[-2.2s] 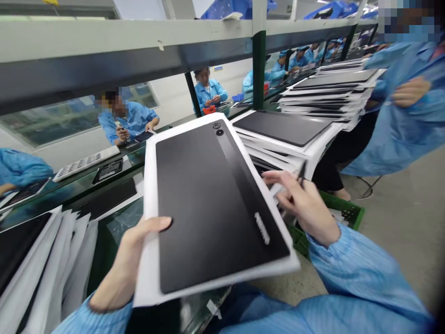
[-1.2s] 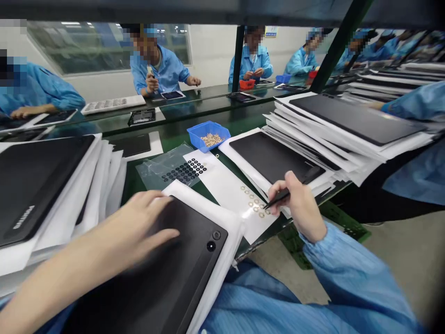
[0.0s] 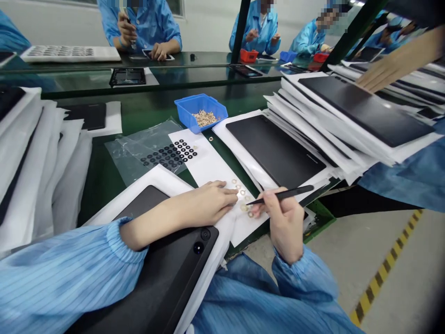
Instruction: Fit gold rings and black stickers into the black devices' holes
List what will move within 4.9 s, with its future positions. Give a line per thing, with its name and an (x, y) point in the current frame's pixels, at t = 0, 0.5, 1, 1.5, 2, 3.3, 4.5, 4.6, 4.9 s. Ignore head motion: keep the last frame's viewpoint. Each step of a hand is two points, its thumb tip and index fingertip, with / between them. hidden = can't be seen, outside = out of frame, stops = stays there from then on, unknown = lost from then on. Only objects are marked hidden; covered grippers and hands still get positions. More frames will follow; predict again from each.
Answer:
black tweezers: (280, 195) (243, 208) (243, 209) (244, 211) (255, 221) (261, 68) (148, 153) (148, 154) (155, 151)
small gold ring: (245, 207) (206, 235) (205, 234) (205, 235) (207, 233) hidden hidden hidden hidden
clear plastic bag with black stickers: (145, 151) (145, 151) (145, 151) (145, 151) (145, 151) (145, 151) (145, 151) (145, 151) (135, 140)
left hand: (235, 206)/(238, 215) (183, 265)/(211, 251) (182, 267)/(211, 248) (180, 262)/(214, 244) (187, 261)/(212, 237) (185, 252)/(201, 243) (126, 168)/(115, 165) (126, 167)/(116, 164) (140, 159)/(138, 163)
right hand: (262, 192)/(260, 199) (226, 207)/(226, 218) (225, 211)/(224, 220) (226, 213)/(225, 223) (230, 223)/(229, 221) (223, 90)/(222, 98) (144, 164)/(154, 163) (145, 164)/(153, 165) (147, 157)/(154, 163)

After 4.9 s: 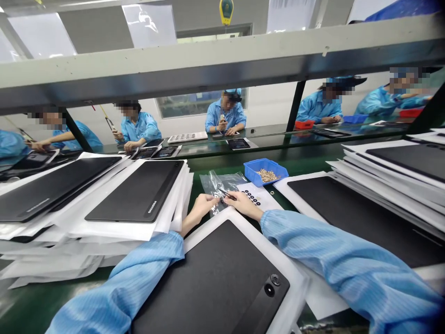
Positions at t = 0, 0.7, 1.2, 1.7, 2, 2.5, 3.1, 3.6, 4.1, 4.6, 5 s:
black tweezers: (229, 196) (228, 199) (227, 199) (230, 195) (243, 188) (283, 254) (278, 257) (331, 261) (319, 272) stops
clear plastic bag with black stickers: (220, 186) (221, 185) (223, 184) (222, 184) (218, 191) (221, 195) stops
left hand: (218, 199)/(215, 202) (222, 200)/(221, 201) (223, 200)/(222, 201) (223, 202)/(221, 204) (216, 199)/(207, 196) (256, 270)/(247, 278) (256, 270)/(247, 277) (254, 280)/(279, 285) (249, 282)/(271, 288) (253, 283)/(277, 282) (254, 282)/(278, 282)
right hand: (224, 199)/(227, 204) (224, 200)/(225, 205) (223, 201)/(224, 206) (223, 199)/(229, 204) (235, 202)/(238, 207) (281, 278)/(281, 282) (280, 276)/(286, 282) (306, 249)/(299, 274) (285, 265)/(287, 272) (284, 267)/(289, 275) (284, 267)/(290, 277)

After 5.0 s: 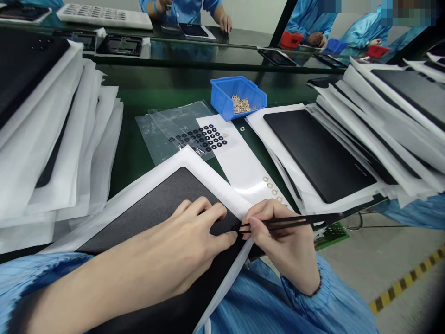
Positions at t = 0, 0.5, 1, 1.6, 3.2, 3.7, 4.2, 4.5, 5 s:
black tablet shell on white foam sleeve: (156, 243) (156, 243) (156, 243) (156, 243) (110, 160) (55, 125) outside stops
black tweezers: (291, 222) (290, 219) (293, 212) (155, 132) (271, 133) (254, 135) (304, 181) (303, 166) (292, 164)
left hand: (212, 245)/(240, 238) (209, 242)/(236, 240) (212, 235)/(215, 240) (215, 250)/(210, 248) unknown
right hand: (249, 220)/(255, 231) (246, 219)/(252, 227) (256, 220)/(256, 230) (144, 147)/(152, 151) (259, 117)/(254, 149) (233, 136)/(243, 158) (289, 169)/(282, 185) (283, 162)/(289, 166) (277, 161)/(279, 162)

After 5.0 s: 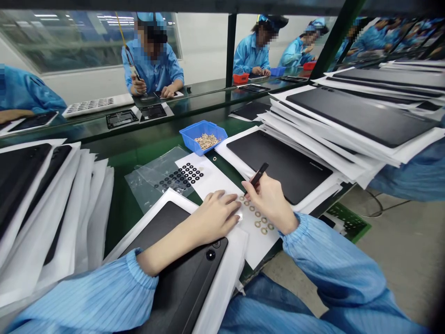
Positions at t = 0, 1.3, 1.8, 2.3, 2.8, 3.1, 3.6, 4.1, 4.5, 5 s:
black tweezers: (256, 180) (259, 179) (260, 190) (237, 211) (238, 212) (239, 211) (238, 210) (238, 212) (237, 216) (236, 218)
small gold ring: hidden (240, 199) (238, 213) (220, 241) (217, 242) (218, 242) (217, 242) (218, 242) (217, 246) (214, 251)
left hand: (239, 217)/(241, 206) (238, 216)/(241, 209) (216, 204)/(217, 206) (198, 271)/(216, 256) (195, 266)/(217, 254) (194, 266)/(218, 253) (193, 266)/(217, 254) (195, 267)/(216, 253) (208, 256)/(215, 247) (205, 251)/(209, 261)
right hand: (244, 181)/(247, 181) (244, 180)/(250, 184) (245, 188)/(251, 193) (224, 211)/(230, 218) (225, 212)/(231, 221) (225, 213)/(231, 220) (225, 211)/(232, 221) (226, 212)/(232, 221) (226, 217)/(229, 227) (224, 221)/(227, 228)

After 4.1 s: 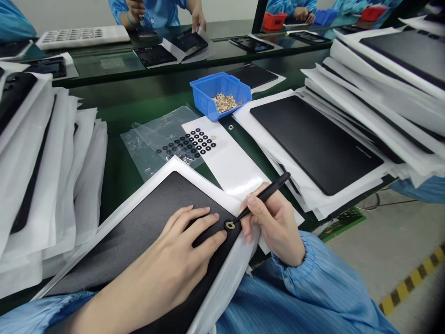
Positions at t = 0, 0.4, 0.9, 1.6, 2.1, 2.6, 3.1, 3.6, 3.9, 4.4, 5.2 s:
black tweezers: (263, 196) (261, 201) (262, 204) (262, 195) (262, 194) (263, 196) (289, 207) (287, 208) (285, 208) (281, 214) (229, 19)
small gold ring: (230, 225) (229, 229) (225, 234) (231, 225) (230, 226) (230, 225) (230, 224) (230, 224) (230, 223) (231, 226) hidden
left hand: (202, 248)/(228, 237) (219, 240)/(228, 231) (216, 235)/(220, 246) (212, 241)/(228, 238) (211, 241)/(227, 239) (213, 239)/(228, 237) (208, 242)/(232, 224) (207, 243)/(232, 226) (208, 240)/(231, 225) (209, 235)/(226, 226) (175, 193)/(179, 179)
right hand: (248, 195)/(251, 205) (248, 201)/(247, 211) (247, 206)/(247, 214) (246, 194)/(252, 207) (245, 194)/(251, 206) (245, 196)/(251, 206) (260, 208)/(261, 207) (259, 210)/(261, 210) (258, 212)/(260, 210) (252, 218)/(253, 221) (221, 39)/(221, 32)

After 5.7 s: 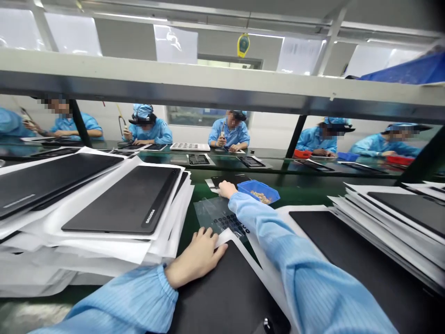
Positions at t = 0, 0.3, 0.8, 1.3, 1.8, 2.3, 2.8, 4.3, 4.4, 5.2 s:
black tweezers: (217, 188) (227, 185) (224, 169) (227, 209) (229, 208) (231, 208) (221, 213) (296, 294) (295, 294) (286, 294)
round black sticker: hidden hidden hidden hidden hidden hidden hidden (285, 324) (284, 321) (278, 316)
clear plastic bag with black stickers: (214, 213) (214, 213) (214, 213) (214, 213) (215, 204) (215, 206) (217, 203) (226, 216) stops
left hand: (226, 243)/(219, 241) (227, 244)/(219, 240) (226, 245)/(218, 242) (226, 244)/(217, 243) (226, 244)/(219, 243) (215, 214)/(211, 213) (218, 212)/(216, 211) (252, 292)/(254, 290) (258, 305)/(261, 308) (256, 308)/(262, 310)
right hand: (217, 190)/(219, 185) (217, 186)/(219, 181) (226, 178)/(227, 175) (224, 217)/(232, 221) (224, 217)/(225, 215) (223, 215)/(224, 211) (216, 215)/(219, 217) (288, 321)/(291, 325) (288, 319)/(289, 322) (286, 316)/(291, 324)

